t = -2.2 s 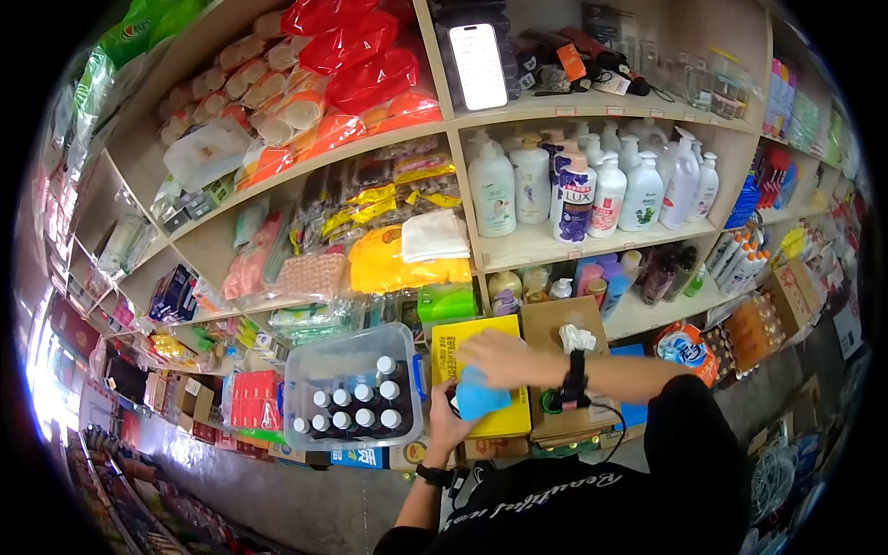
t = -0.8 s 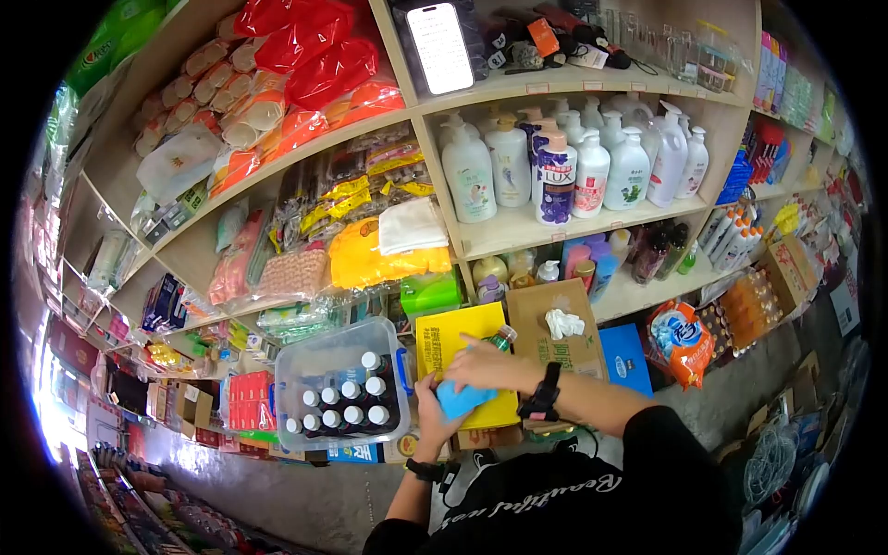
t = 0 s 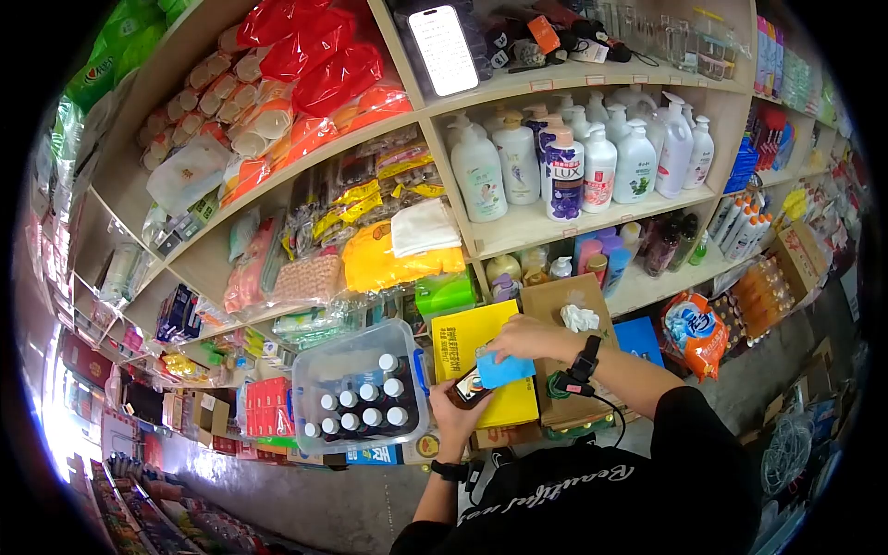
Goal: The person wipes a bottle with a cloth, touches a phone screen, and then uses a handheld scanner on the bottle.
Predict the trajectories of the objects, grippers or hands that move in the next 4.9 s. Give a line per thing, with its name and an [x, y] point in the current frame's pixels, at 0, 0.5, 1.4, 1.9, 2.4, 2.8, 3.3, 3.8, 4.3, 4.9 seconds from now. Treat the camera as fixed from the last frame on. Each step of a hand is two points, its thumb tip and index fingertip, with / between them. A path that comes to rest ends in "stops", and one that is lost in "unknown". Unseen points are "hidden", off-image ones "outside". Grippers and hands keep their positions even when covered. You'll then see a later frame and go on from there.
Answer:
brown sauce bottle: [488, 375] [491, 378] [499, 370] [505, 370] [506, 374] [503, 369] [508, 373] stops
blue cloth: [505, 369] [504, 376] [469, 395] [499, 383] [515, 376] [486, 378] [481, 392] [506, 380] [496, 378] [522, 371]
left hand: [489, 396]/[451, 381] [489, 397]/[459, 384] [487, 399]/[460, 376] [491, 398]/[465, 373] stops
right hand: [500, 362]/[495, 357] [500, 369]/[495, 367] [472, 390]/[469, 382] [498, 380]/[488, 366] [510, 370]/[502, 360] [483, 372]/[477, 363] [476, 388]/[467, 376] [503, 381]/[496, 363] [489, 375]/[490, 360] [516, 371]/[515, 350]

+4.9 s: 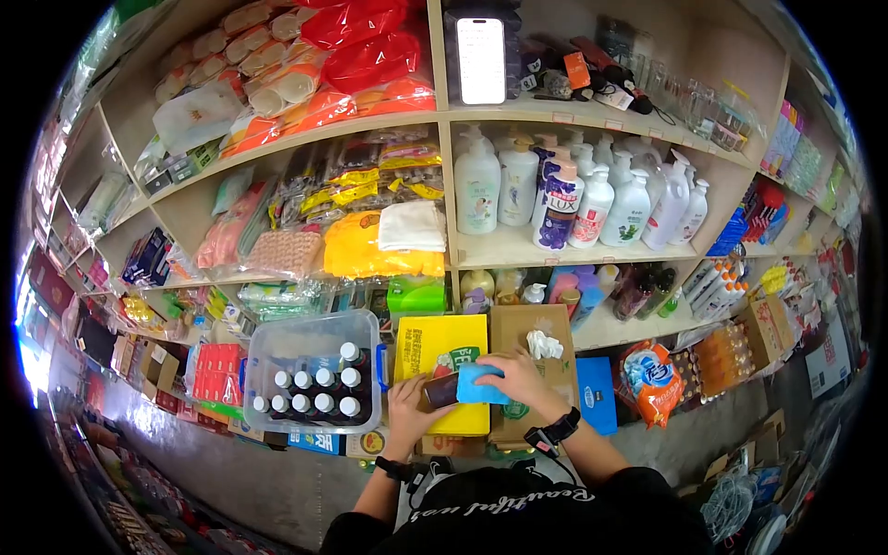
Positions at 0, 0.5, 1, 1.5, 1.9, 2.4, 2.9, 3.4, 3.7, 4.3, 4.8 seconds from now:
brown sauce bottle: [469, 386] [468, 386] [471, 381] [469, 381] [464, 381] [463, 381] [463, 380] [451, 382] stops
blue cloth: [481, 384] [481, 388] [481, 380] [433, 396] [446, 387] stops
right hand: [476, 384]/[479, 364] [484, 399]/[481, 374] [480, 384]/[480, 363] [437, 403]/[435, 382] [469, 257]/[471, 233] [494, 122]/[501, 85] [461, 346]/[449, 315] [457, 389]/[445, 369] stops

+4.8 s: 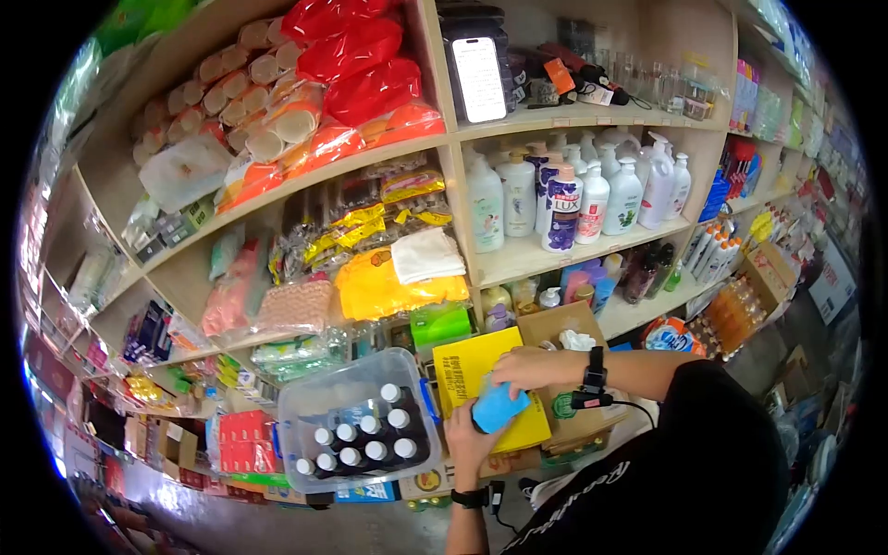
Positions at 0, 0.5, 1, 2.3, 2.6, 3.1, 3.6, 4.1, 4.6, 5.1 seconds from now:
brown sauce bottle: [505, 395] [506, 396] [514, 389] [522, 389] [507, 387] [495, 394] [516, 390] stops
blue cloth: [498, 405] [498, 408] [511, 411] [524, 384] [517, 388] [517, 406] [517, 400] [529, 380] [520, 406] [510, 418]
left hand: [509, 419]/[477, 401] [511, 419]/[477, 406] [523, 421]/[488, 413] [528, 416]/[499, 408] [512, 422]/[484, 411] [502, 427]/[471, 418] [521, 421]/[491, 411] [517, 421]/[479, 410] stops
right hand: [512, 398]/[500, 385] [513, 400]/[504, 386] [511, 412]/[502, 402] [528, 381]/[512, 372] [528, 383]/[524, 379] [521, 392]/[520, 392] [519, 397]/[516, 388] [528, 380]/[519, 375] [522, 406]/[505, 395] [513, 419]/[498, 409]

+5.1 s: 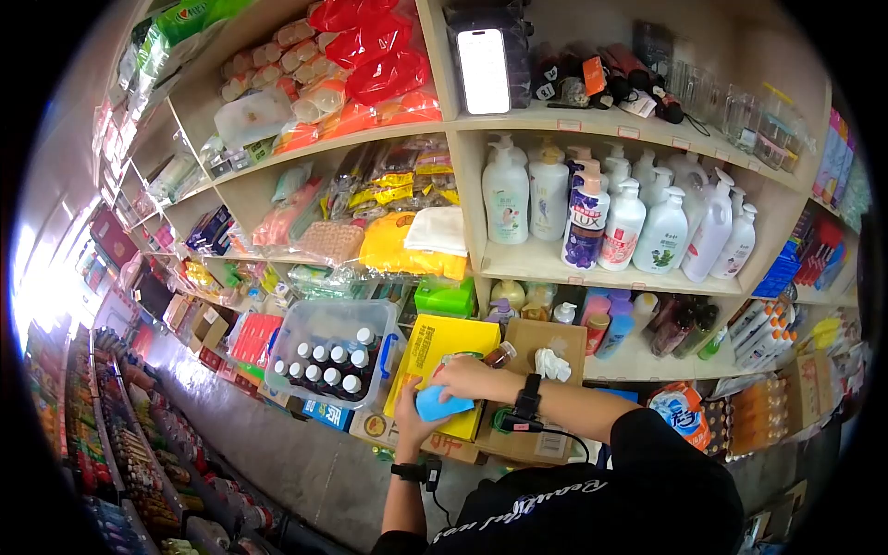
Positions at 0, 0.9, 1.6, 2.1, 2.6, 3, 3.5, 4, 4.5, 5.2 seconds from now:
blue cloth: [441, 402] [440, 405] [439, 402] [471, 378] [469, 374] [445, 391] [450, 385] [430, 397] [459, 377] [447, 387]
left hand: [450, 411]/[419, 380] [448, 410]/[416, 382] [448, 408]/[417, 390] [429, 394]/[424, 387] [444, 410]/[419, 379] stops
right hand: [442, 404]/[436, 390] [440, 407]/[437, 391] [441, 402]/[441, 389] [475, 384]/[464, 363] [473, 379]/[465, 361] [447, 394]/[447, 382] [450, 389]/[442, 373] [437, 399]/[437, 385] [457, 379]/[451, 365] [447, 389]/[441, 375]

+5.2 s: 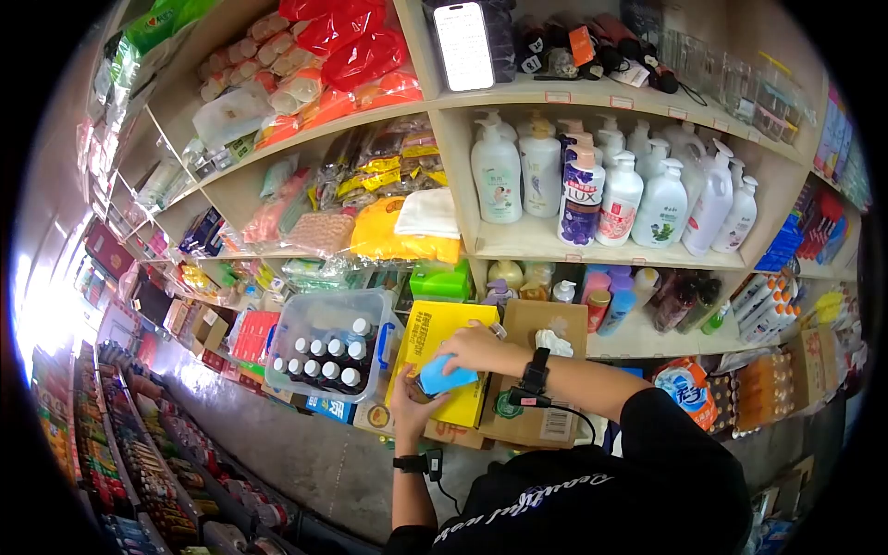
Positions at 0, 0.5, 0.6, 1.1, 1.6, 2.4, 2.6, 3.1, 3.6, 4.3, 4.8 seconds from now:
blue cloth: [447, 375] [432, 382] [429, 385] [448, 370] [446, 380] [447, 379] [451, 371] [435, 387] [450, 379] [449, 370] [450, 370]
right hand: [446, 376]/[440, 362] [433, 384]/[439, 368] [432, 387]/[437, 372] [448, 373]/[447, 360] [447, 382]/[442, 368] [449, 381]/[444, 368] [455, 374]/[449, 361] [440, 389]/[442, 376] [453, 380]/[439, 365] [551, 383]/[535, 362] unknown

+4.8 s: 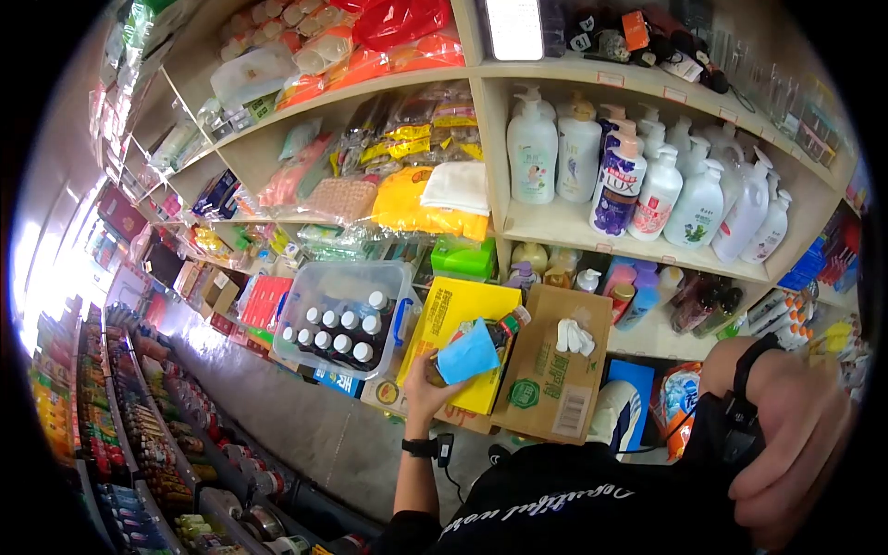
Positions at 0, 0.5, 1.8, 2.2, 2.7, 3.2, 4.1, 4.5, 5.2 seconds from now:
blue cloth: [468, 354] [466, 354] [467, 354] [468, 354] [460, 368] [450, 368] [450, 366] [460, 360] [477, 343]

